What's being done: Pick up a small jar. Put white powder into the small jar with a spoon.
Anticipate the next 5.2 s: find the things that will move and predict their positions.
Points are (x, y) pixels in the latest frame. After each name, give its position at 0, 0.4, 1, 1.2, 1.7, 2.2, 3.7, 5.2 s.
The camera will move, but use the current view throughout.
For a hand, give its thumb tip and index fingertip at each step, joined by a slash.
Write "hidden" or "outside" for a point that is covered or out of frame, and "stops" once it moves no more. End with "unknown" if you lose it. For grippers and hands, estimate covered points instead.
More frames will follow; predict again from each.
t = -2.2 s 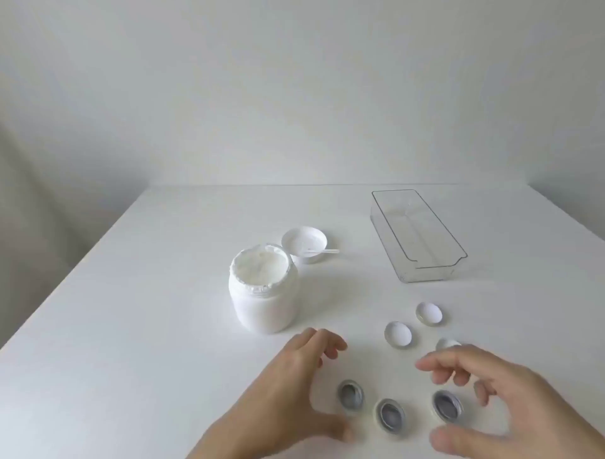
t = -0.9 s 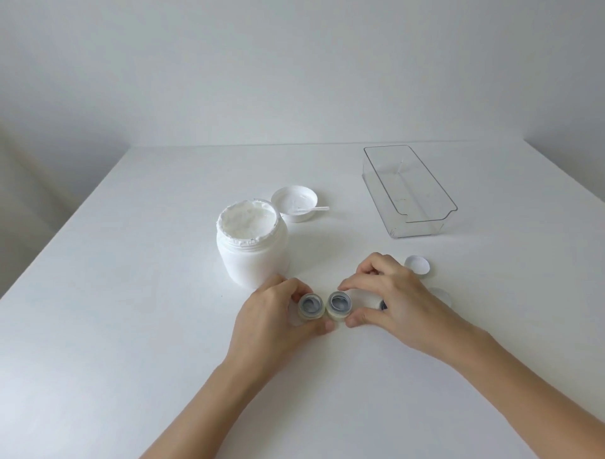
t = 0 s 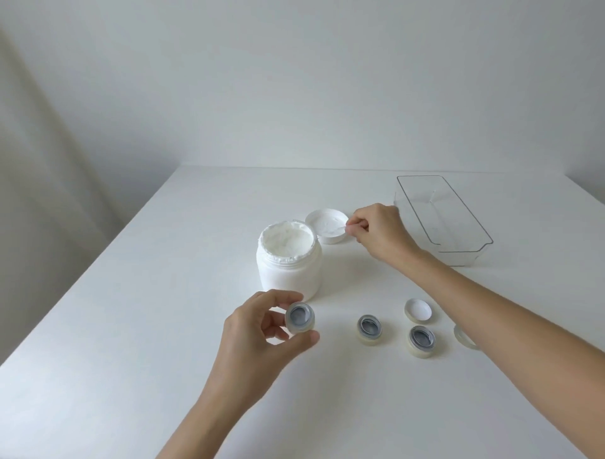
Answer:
small cream jar with silver rim: (300, 317) (257, 295) (251, 290) (250, 285) (250, 263) (265, 232) (294, 295) (291, 300)
small translucent plastic spoon: (340, 230) (317, 196) (291, 229) (290, 236) (304, 214) (290, 204) (298, 230) (325, 278)
left hand: (317, 338)/(306, 304) (279, 317)/(263, 286) (271, 312)/(256, 279) (272, 307)/(255, 274) (268, 280)/(251, 256) (284, 248)/(265, 226) (314, 313)/(295, 285) (309, 315)/(295, 286)
right hand: (353, 226)/(350, 230) (333, 188)/(337, 193) (293, 211)/(308, 218) (295, 218)/(314, 229) (320, 196)/(326, 213) (308, 188)/(314, 203) (302, 210)/(312, 218) (346, 250)/(351, 275)

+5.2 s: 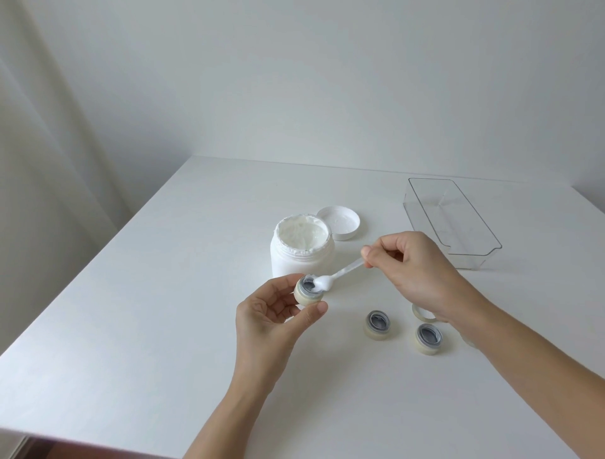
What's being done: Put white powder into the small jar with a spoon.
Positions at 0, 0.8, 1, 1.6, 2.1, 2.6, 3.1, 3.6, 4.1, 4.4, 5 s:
small cream jar with silver rim: (308, 291) (311, 291) (308, 289) (309, 286) (310, 285) (303, 277) (304, 280) (305, 278) (304, 278) (302, 276) (309, 278)
small translucent plastic spoon: (342, 272) (338, 291) (343, 290) (312, 228) (311, 231) (334, 214) (334, 261) (333, 251) (332, 275) (352, 246) (308, 240)
left hand: (325, 306)/(312, 278) (326, 306)/(315, 281) (325, 305)/(314, 282) (321, 300)/(313, 273) (319, 299)/(310, 280) (304, 289)/(304, 267) (314, 299)/(307, 266) (310, 296)/(311, 273) (306, 292)/(310, 275) (304, 290)/(309, 272) (306, 290)/(307, 267)
right hand: (363, 246)/(367, 271) (374, 284)/(365, 277) (378, 282)/(374, 277) (314, 205)/(321, 213) (324, 207)/(338, 224) (351, 202)/(351, 222) (353, 234)/(356, 258) (359, 227)/(357, 241) (362, 270)/(363, 264) (389, 231)/(385, 235) (305, 217)/(316, 228)

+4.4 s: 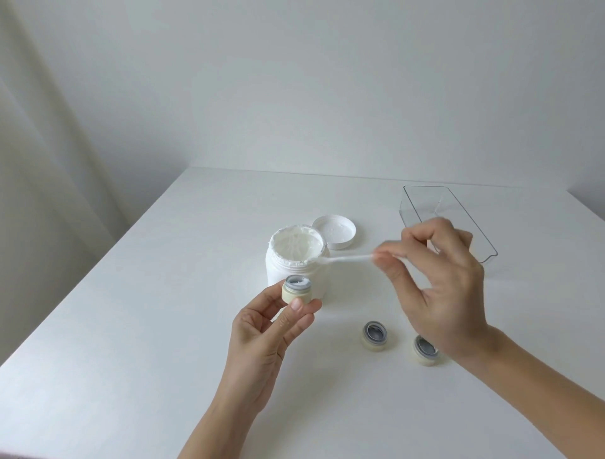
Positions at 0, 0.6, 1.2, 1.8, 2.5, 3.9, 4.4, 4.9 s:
small translucent plastic spoon: (346, 258) (303, 251) (322, 229) (328, 275) (321, 281) (304, 246) (322, 225) (323, 270)
left hand: (299, 303)/(304, 284) (302, 303)/(302, 280) (314, 319)/(306, 290) (313, 315)/(303, 286) (307, 310)/(306, 289) (303, 303)/(306, 281) (304, 305)/(298, 276) (309, 315)/(301, 281)
right hand: (382, 243)/(378, 247) (300, 228)/(311, 239) (342, 208)/(343, 229) (346, 250)/(349, 276) (350, 261)/(350, 268) (304, 222)/(314, 238) (339, 213)/(337, 230) (341, 246)/(342, 270)

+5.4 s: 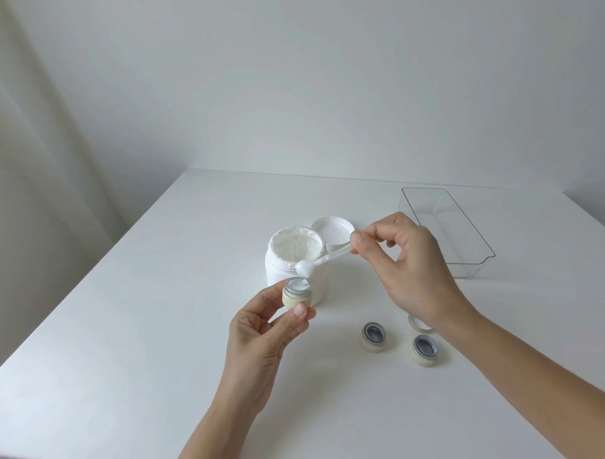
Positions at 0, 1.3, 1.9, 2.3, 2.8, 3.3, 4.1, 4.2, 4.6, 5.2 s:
small cream jar with silver rim: (297, 292) (306, 297) (308, 300) (306, 301) (308, 299) (306, 299) (308, 297) (310, 300) (313, 302) (319, 307)
small translucent plastic spoon: (327, 257) (304, 249) (326, 235) (329, 277) (341, 266) (328, 290) (357, 284) (349, 287) (355, 274) (342, 274)
left hand: (306, 313)/(303, 284) (309, 312)/(307, 281) (321, 321)/(313, 289) (319, 321)/(311, 287) (318, 320)/(315, 290) (307, 312)/(318, 297) (310, 310)/(310, 281) (312, 313)/(313, 284) (313, 314)/(320, 287) (318, 318)/(324, 288)
right hand: (353, 233)/(351, 253) (294, 228)/(305, 234) (346, 216)/(344, 236) (348, 251)/(351, 276) (363, 241)/(362, 265) (358, 277)/(354, 277) (390, 260)/(386, 279) (380, 262)/(379, 282) (385, 247)/(382, 267) (368, 244)/(373, 267)

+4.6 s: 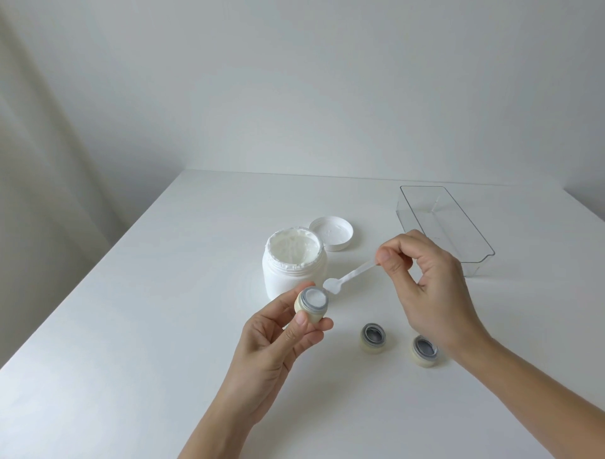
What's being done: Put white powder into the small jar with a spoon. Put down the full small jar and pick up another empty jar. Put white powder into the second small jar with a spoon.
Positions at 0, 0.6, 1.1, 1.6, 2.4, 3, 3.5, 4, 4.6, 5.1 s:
small cream jar with silver rim: (311, 304) (317, 309) (317, 309) (364, 293) (367, 301) stops
small cream jar with silver rim: (372, 337) (372, 337) (372, 337) (372, 337) (372, 337) (349, 326) (326, 321) (316, 313) (309, 312) (311, 309)
small translucent plastic spoon: (353, 274) (339, 275) (350, 277) (439, 272) (460, 276) (318, 232) (292, 248) (316, 228) (334, 284) (344, 276)
left hand: (311, 316)/(318, 289) (316, 320)/(322, 289) (319, 325)/(320, 290) (369, 310)/(368, 282) (341, 322)/(356, 292) (361, 341)/(353, 318) (345, 340)/(332, 310) (336, 332)/(320, 305) (329, 326)/(311, 300) (330, 326)/(313, 300)
right hand: (383, 247)/(380, 268) (366, 244)/(371, 268) (379, 249)/(381, 275) (479, 256)/(468, 281) (502, 263)/(489, 286) (335, 211)/(335, 220) (288, 224)/(299, 237) (335, 205)/(334, 224) (353, 254)/(357, 280) (365, 245)/(369, 270)

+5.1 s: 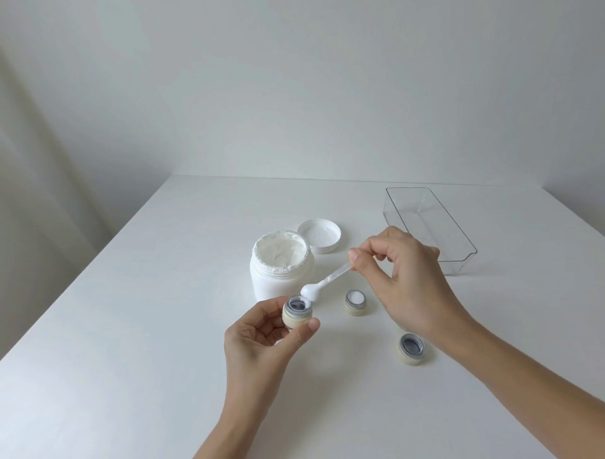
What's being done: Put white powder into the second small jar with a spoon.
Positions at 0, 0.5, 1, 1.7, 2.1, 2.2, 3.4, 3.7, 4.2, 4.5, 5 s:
small translucent plastic spoon: (330, 278) (322, 304) (306, 238) (278, 249) (290, 246) (298, 240) (328, 275) (314, 282) (321, 298) (318, 238) (283, 253)
right hand: (350, 247)/(354, 271) (351, 292)/(348, 291) (322, 222)/(329, 234) (280, 228)/(285, 243) (307, 215)/(310, 235) (318, 211)/(321, 232) (346, 240)/(352, 266) (335, 255)/(336, 271) (354, 281)/(351, 284) (344, 221)/(343, 229) (276, 233)/(290, 244)

